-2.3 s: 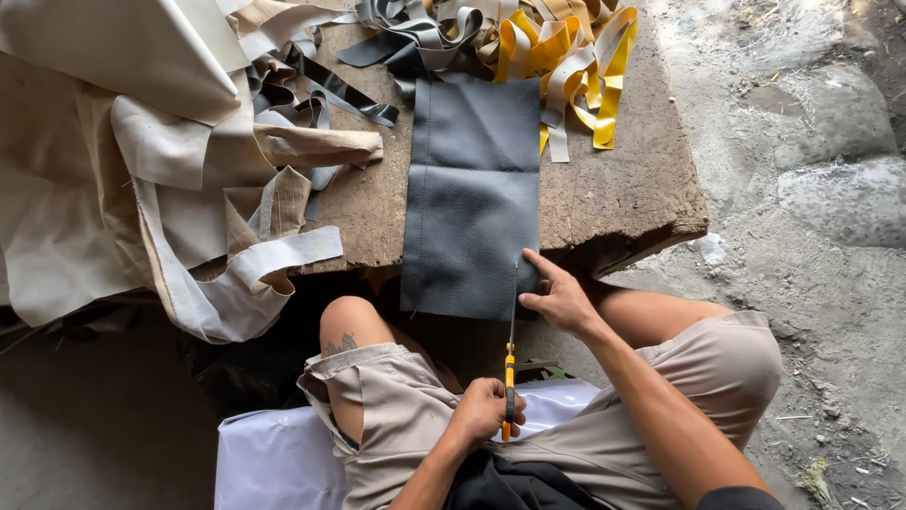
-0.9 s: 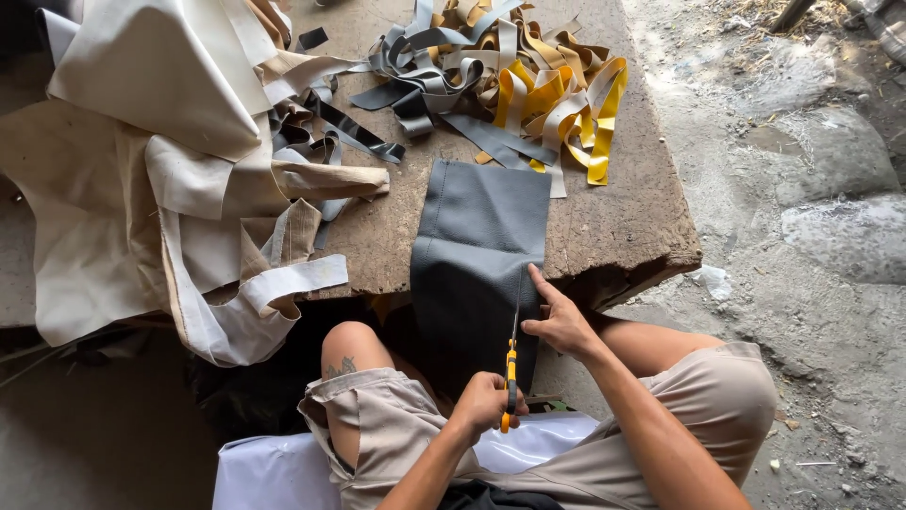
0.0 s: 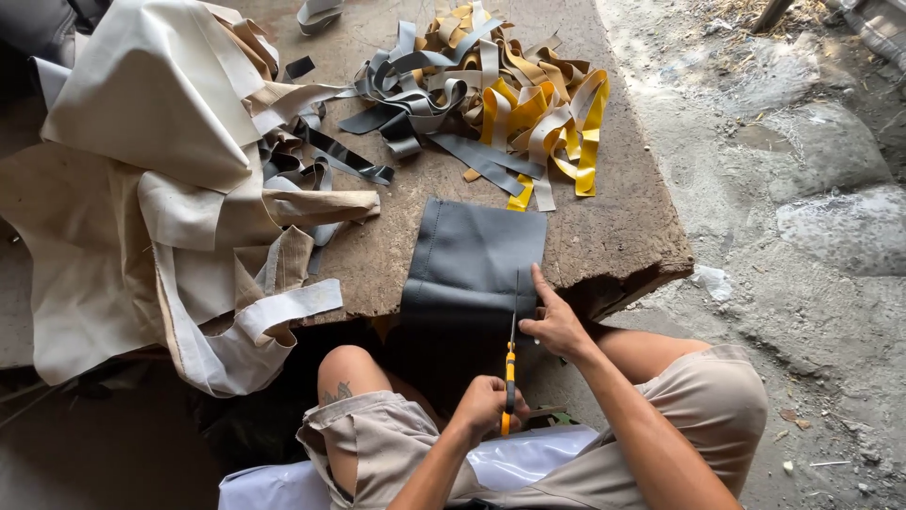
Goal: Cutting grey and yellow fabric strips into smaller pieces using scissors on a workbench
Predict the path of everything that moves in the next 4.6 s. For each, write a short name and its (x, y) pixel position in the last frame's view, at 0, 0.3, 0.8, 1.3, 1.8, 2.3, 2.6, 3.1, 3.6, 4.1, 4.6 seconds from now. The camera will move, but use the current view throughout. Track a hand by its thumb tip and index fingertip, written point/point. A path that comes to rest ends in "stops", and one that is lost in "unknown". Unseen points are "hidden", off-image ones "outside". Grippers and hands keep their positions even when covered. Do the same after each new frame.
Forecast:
yellow-handled scissors: (510, 363) (511, 366) (511, 350) (518, 328) (524, 303) (508, 273) (473, 256) (483, 263) (459, 300) (464, 388) (473, 395)
dark grey fabric sheet: (471, 288) (473, 289) (473, 295) (482, 292) (477, 289) (452, 279) (452, 279) (452, 279) (448, 281) (427, 249) (412, 240)
dark grey fabric strip: hidden hidden hidden hidden hidden (547, 278) (554, 248) (470, 124) stops
left hand: (522, 405)/(518, 402) (520, 411)/(519, 407) (517, 394)/(517, 394) (521, 367)/(521, 371) (532, 345)/(529, 347) (511, 313)/(507, 312) (490, 290)/(488, 289) (498, 293)/(493, 294) (480, 336)/(476, 331) (481, 431)/(473, 421) (477, 440)/(476, 445)
right hand: (525, 324)/(533, 264) (525, 309)/(531, 266) (527, 313)/(539, 256) (541, 300)/(556, 245) (539, 295)/(553, 239) (541, 291)/(559, 247) (555, 210)/(572, 156) (501, 176)/(499, 140) (479, 282)/(474, 240) (441, 234)/(441, 212) (418, 184)/(424, 166)

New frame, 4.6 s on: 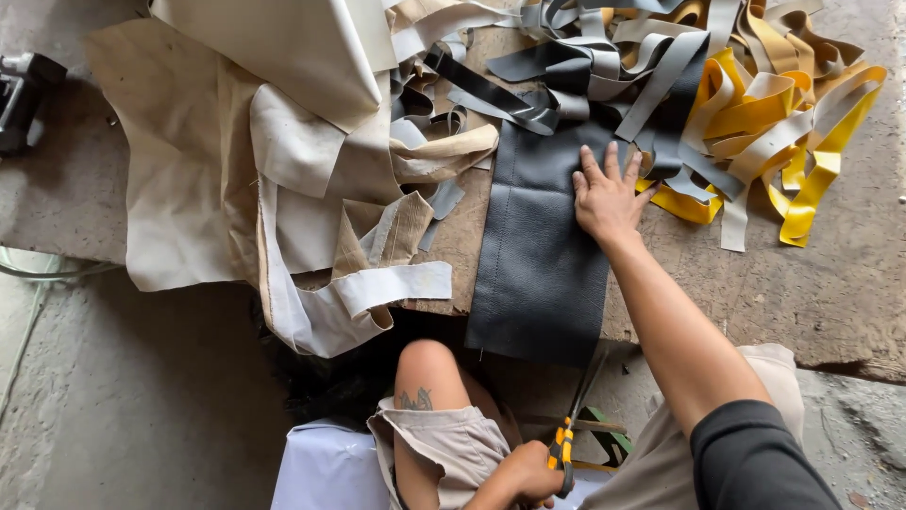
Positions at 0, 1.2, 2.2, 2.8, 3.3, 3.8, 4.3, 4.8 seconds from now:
yellow-handled scissors: (566, 429) (569, 458) (570, 449) (572, 444) (564, 437) (567, 425) stops
dark grey fabric sheet: (545, 238) (545, 250) (555, 261) (555, 263) stops
left hand: (563, 483)/(558, 485) outside/(578, 505) (604, 499)/(581, 495) (589, 493)/(577, 480) (579, 499)/(566, 473) (580, 472)/(566, 467) (576, 482)/(561, 474) (580, 473)/(568, 471)
right hand: (574, 171)/(583, 147) (583, 345)/(595, 321) (579, 372)/(605, 332) (582, 381)/(587, 347) (579, 383)/(582, 353) (580, 381)/(589, 351) (578, 391)/(581, 365) (585, 365)/(588, 363)

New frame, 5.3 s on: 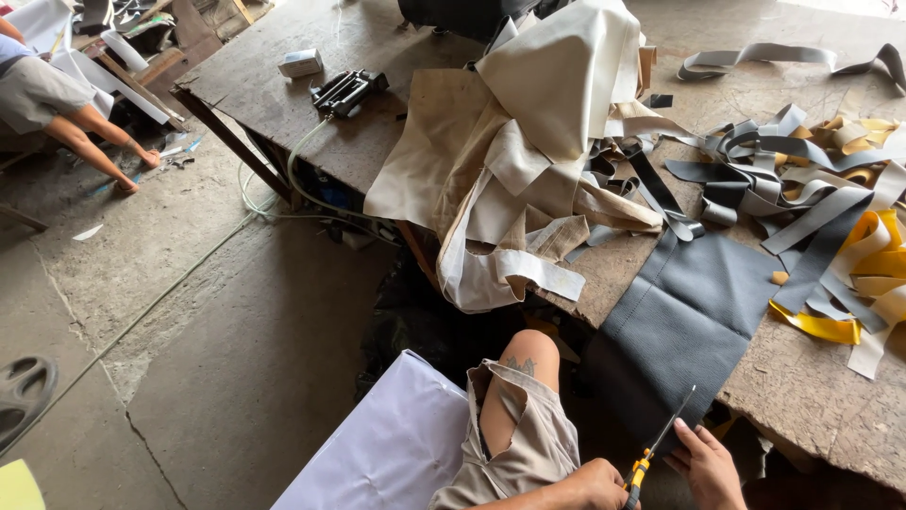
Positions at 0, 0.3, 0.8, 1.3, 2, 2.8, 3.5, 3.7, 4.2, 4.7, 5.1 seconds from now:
yellow-handled scissors: (643, 465) (647, 465) (647, 464) (653, 463) (709, 411) (760, 325) (625, 410) (633, 401) (621, 435) (635, 461) (647, 484)
dark grey fabric sheet: (679, 333) (681, 334) (683, 337) (671, 345) (675, 344) (673, 345) (698, 319) (698, 319) (680, 332) (691, 325) (686, 317)
dark grey fabric strip: hidden hidden hidden hidden (675, 433) (673, 419) (754, 355) (874, 212) (838, 211) stops
left hand: (640, 509)/(629, 505) (629, 494)/(619, 500) (633, 494)/(623, 487) outside/(641, 509) (709, 453)/(701, 455) (738, 345)/(761, 347) (624, 452)/(617, 446) (631, 441)/(625, 437) (625, 489)/(625, 474) unknown
right hand: (677, 423)/(674, 418) (670, 432)/(668, 428) (674, 429)/(666, 425) (666, 438)/(662, 441) (666, 461)/(666, 470) (677, 466)/(674, 465) (804, 340)/(803, 340) (888, 228)/outside (656, 414)/(664, 411) (722, 345)/(736, 337) (717, 360)/(724, 333)

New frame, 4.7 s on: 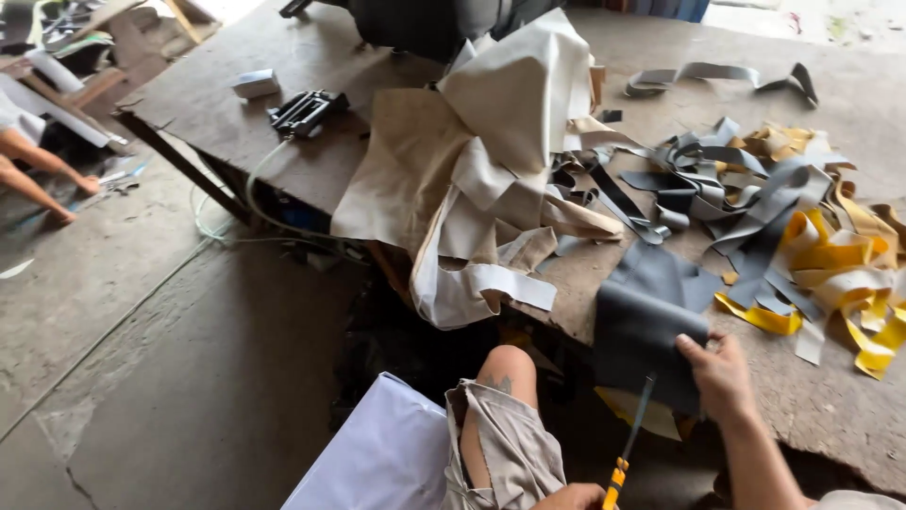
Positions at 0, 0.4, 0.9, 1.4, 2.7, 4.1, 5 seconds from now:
yellow-handled scissors: (610, 459) (622, 480) (621, 468) (625, 468) (623, 481) (631, 460) (691, 340)
dark grey fabric sheet: (651, 323) (646, 315) (653, 319) (651, 327) (642, 334) (641, 347) (652, 346)
right hand: (680, 340)/(692, 332) (678, 355)/(681, 329) (672, 401)/(669, 342) (663, 421)/(667, 361) (654, 424)/(664, 374) (644, 429)/(629, 431) (642, 445)/(626, 447)

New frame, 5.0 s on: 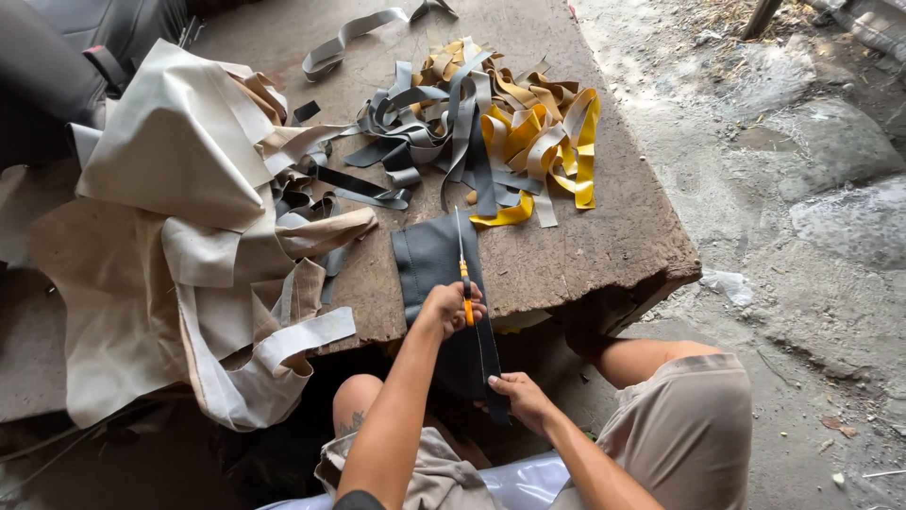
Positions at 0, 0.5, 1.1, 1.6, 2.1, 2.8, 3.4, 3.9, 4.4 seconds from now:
yellow-handled scissors: (464, 272) (456, 251) (429, 330) (448, 373) (420, 357) (422, 384) (471, 396) (465, 388) (465, 392)
dark grey fabric sheet: (443, 297) (439, 297) (431, 283) (431, 283) (431, 283) (414, 293) (430, 267) (426, 276) (423, 283)
dark grey fabric strip: (490, 354) (487, 337) (496, 335) (505, 171) (447, 141) stops
left hand: (474, 295)/(479, 296) (470, 272)/(471, 274) (450, 368)/(448, 370) (463, 409)/(462, 411) (445, 387)/(444, 387) (452, 431)/(449, 402) (490, 442)/(483, 426) (485, 429)/(483, 418) (482, 427)/(482, 426)
right hand: (487, 378)/(480, 389) (485, 364)/(476, 373) (490, 352)/(485, 360) (496, 192)/(495, 189) (492, 365)/(504, 350) (428, 314)/(447, 319) (449, 283)/(475, 225) (459, 329)/(454, 270) (459, 345)/(447, 282)

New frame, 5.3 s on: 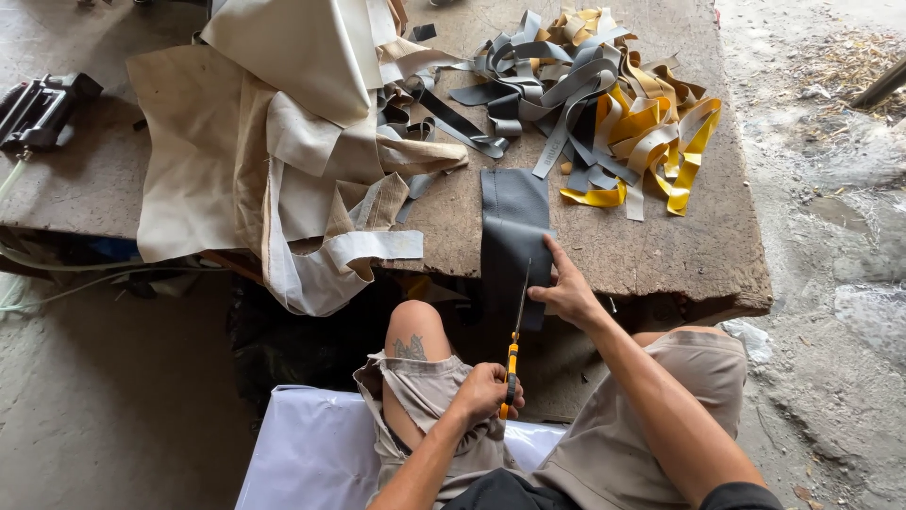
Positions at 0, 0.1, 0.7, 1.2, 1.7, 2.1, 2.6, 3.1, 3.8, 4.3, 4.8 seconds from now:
dark grey fabric sheet: (514, 245) (513, 245) (512, 251) (515, 256) (522, 266) (523, 272) (512, 277) (511, 280) (500, 295) (500, 290) (491, 306)
right hand: (529, 296)/(542, 236) (526, 308)/(536, 241) (529, 310)/(540, 247) (536, 302)/(540, 252) (543, 294)/(548, 255) (544, 311)/(545, 255) (538, 307)/(544, 251) (541, 297)/(547, 243) (530, 328)/(532, 258) (513, 291)/(521, 285) (498, 314)/(510, 315)

